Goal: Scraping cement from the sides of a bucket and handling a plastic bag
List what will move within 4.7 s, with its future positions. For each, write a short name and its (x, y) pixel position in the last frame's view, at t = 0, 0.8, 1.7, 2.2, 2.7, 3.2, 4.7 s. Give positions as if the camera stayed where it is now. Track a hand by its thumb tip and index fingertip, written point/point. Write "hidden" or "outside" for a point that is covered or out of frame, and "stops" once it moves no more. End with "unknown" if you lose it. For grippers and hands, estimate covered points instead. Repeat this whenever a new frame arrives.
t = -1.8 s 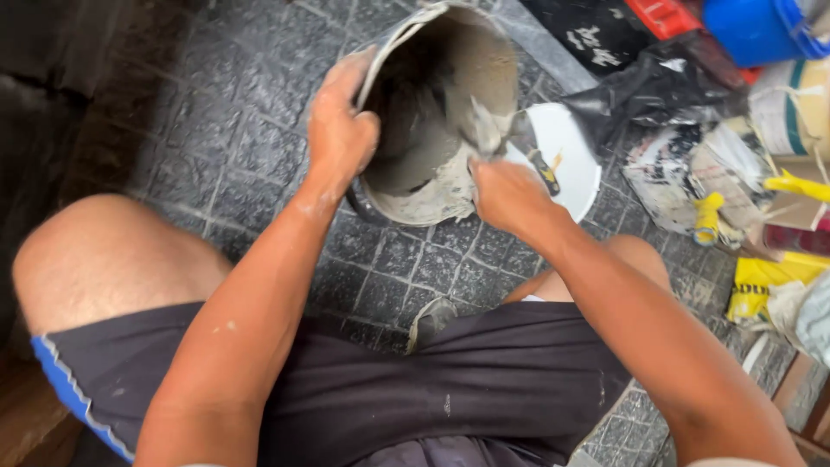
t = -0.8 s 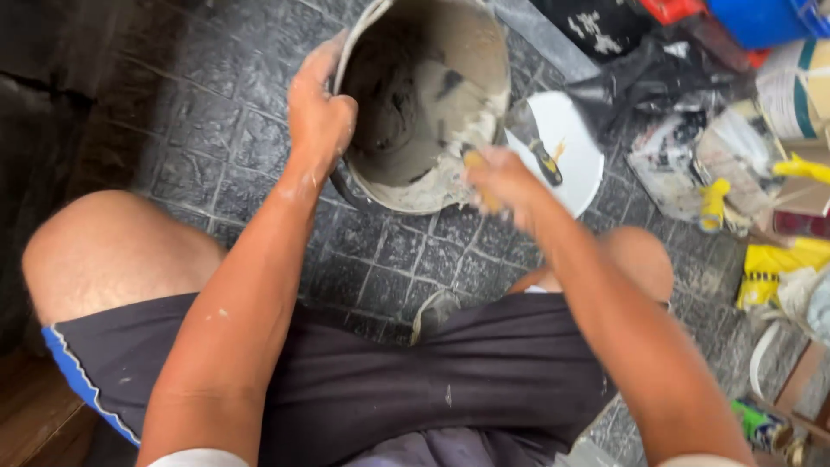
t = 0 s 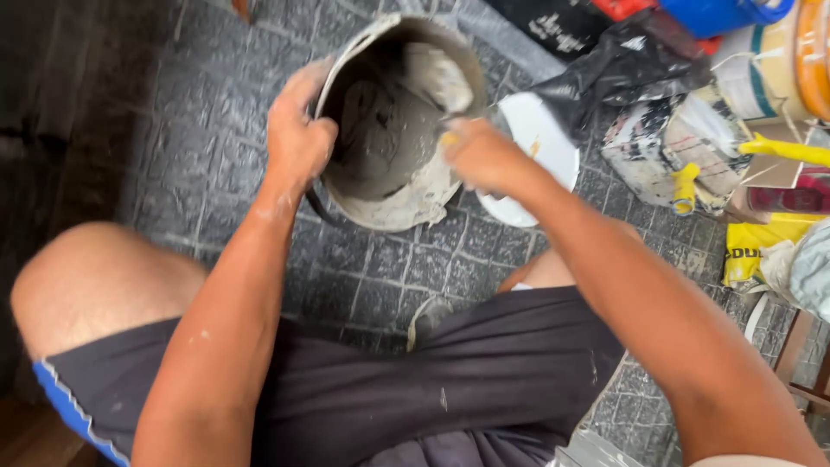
wooden-handled trowel: (447, 117) (425, 191) (449, 170) (449, 146) (421, 185) (430, 198) (420, 170)
left hand: (319, 130)/(335, 59) (314, 129)/(326, 59) (335, 140)/(356, 69) (338, 142)/(360, 72) (340, 141)/(363, 71) (341, 140)/(360, 74) (334, 141)/(353, 72)
right hand: (452, 161)/(444, 166) (441, 228)/(432, 202) (458, 204)/(446, 192) (462, 168)/(464, 161) (432, 184)/(428, 174) (431, 225)/(437, 211) (436, 205)/(427, 192)

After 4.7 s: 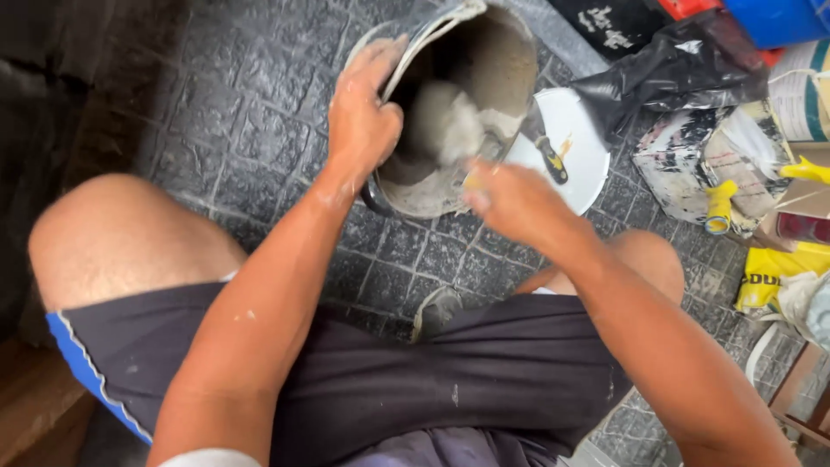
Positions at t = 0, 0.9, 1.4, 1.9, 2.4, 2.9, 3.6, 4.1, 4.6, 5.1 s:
cement-coated bucket: (445, 106) (451, 109) (450, 104) (452, 110) (450, 112) (458, 106) (453, 112) (461, 117) (455, 102) (447, 103)
wooden-handled trowel: (464, 156) (495, 154) (474, 160) (457, 186) (479, 170) (512, 118) (495, 136) (461, 195) (516, 123) (468, 170)
left hand: (380, 114)/(410, 42) (381, 113)/(411, 38) (383, 115)/(413, 40) (387, 114)/(418, 41) (390, 115)/(418, 42) (386, 108)/(415, 37) (388, 115)/(418, 44) (406, 120)/(435, 48) (375, 111)/(402, 42) (369, 106)/(390, 34)
right hand: (477, 195)/(468, 180) (493, 191)/(493, 172) (483, 175)/(476, 152) (462, 208)/(462, 192) (478, 203)/(483, 187) (514, 162)/(511, 133) (495, 175)/(491, 140) (459, 210)/(463, 182) (496, 176)/(500, 171) (474, 215)/(477, 178)

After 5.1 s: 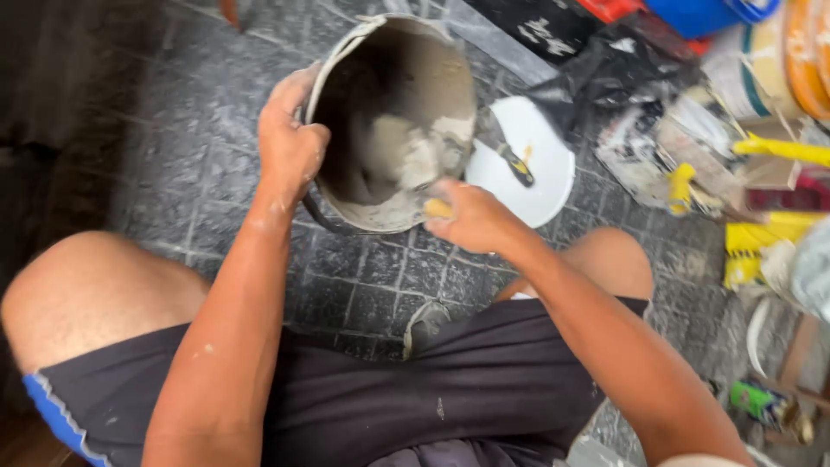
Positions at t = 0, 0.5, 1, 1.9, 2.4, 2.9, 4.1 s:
cement-coated bucket: (390, 125) (392, 121) (398, 127) (400, 122) (401, 136) (404, 131) (373, 102)
wooden-handled trowel: (421, 184) (404, 133) (451, 85) (430, 199) (459, 169) (444, 156) (423, 130)
left hand: (317, 137)/(327, 69) (312, 134)/(327, 66) (322, 137)/(342, 70) (329, 136)/(344, 68) (336, 146)/(360, 76) (335, 148)/(355, 79) (290, 149)/(266, 96)
right hand: (432, 226)/(433, 190) (401, 184)/(402, 171) (477, 149)/(457, 111) (431, 239)/(431, 210) (456, 198)/(461, 189) (448, 169)/(449, 160) (434, 147)/(440, 133)

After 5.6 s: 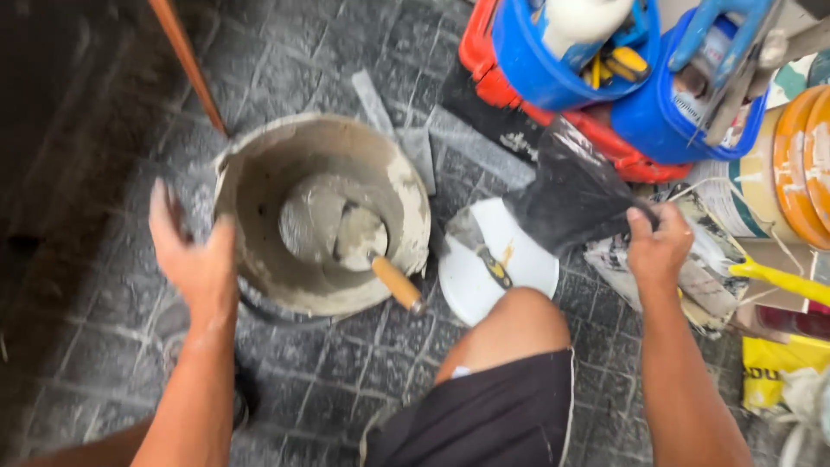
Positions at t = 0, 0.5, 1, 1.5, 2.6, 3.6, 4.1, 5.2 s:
black plastic bag: (577, 192) (593, 182) (404, 186) (349, 236) (357, 251) (390, 244) (396, 247) (535, 206)
left hand: (221, 220)/(158, 185) (456, 271)/(402, 159) (384, 300)/(394, 198) (390, 301)/(410, 242) (437, 287)/(449, 260) (438, 299)/(450, 285) (442, 305)/(447, 289) (462, 265)/(422, 149)
right hand: (635, 212)/(644, 209) (740, 220)/(752, 201) (512, 103)/(505, 55) (343, 133)/(365, 128) (311, 189)/(317, 189) (354, 164)/(363, 165) (371, 173)/(377, 175) (693, 228)/(734, 216)

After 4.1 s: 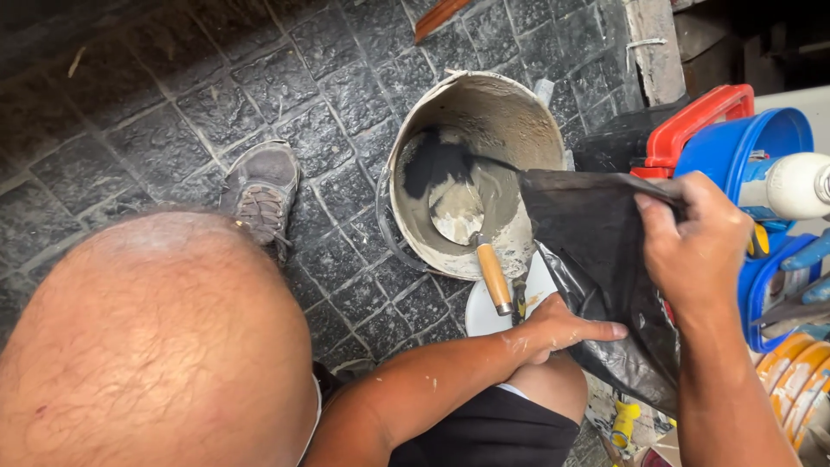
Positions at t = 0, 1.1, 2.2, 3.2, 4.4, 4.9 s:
cement-coated bucket: (475, 174) (475, 174) (475, 174) (475, 174) (475, 174) (487, 199)
wooden-handled trowel: (476, 239) (476, 239) (476, 239) (476, 239) (474, 241) (508, 243)
black plastic bag: (607, 259) (743, 309) (664, 387) (651, 334) (637, 306) (637, 306)
left hand: (625, 330)/(567, 308) (679, 315)/(690, 207) (709, 336)/(700, 328) (700, 302)/(695, 304) (425, 191)/(401, 170) (491, 145)/(494, 126)
right hand: (651, 195)/(654, 201) outside (703, 437)/(698, 454) (678, 370)/(680, 373) (503, 307)/(510, 275) (523, 290)/(541, 278)

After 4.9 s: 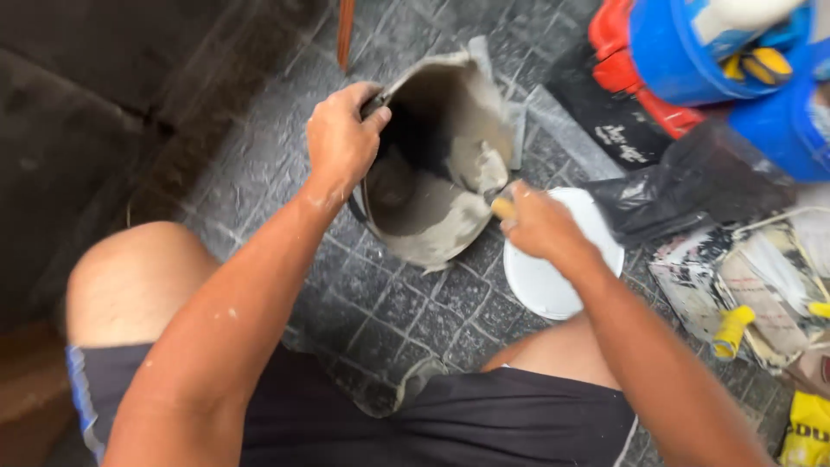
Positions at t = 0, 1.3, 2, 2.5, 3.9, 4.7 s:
cement-coated bucket: (434, 161) (421, 169) (432, 173) (433, 167) (440, 177) (440, 176)
wooden-handled trowel: (493, 192) (468, 201) (483, 215) (427, 215) (433, 250) (457, 231)
left hand: (385, 113)/(383, 97) (392, 108)/(396, 91) (404, 118)/(410, 102) (401, 112)/(408, 91) (419, 124)/(429, 106) (416, 120)/(427, 99)
right hand: (504, 225)/(517, 206) (436, 241)/(453, 211) (472, 242)/(474, 213) (423, 221)/(432, 203) (426, 253)/(425, 259) (447, 258)/(452, 239)

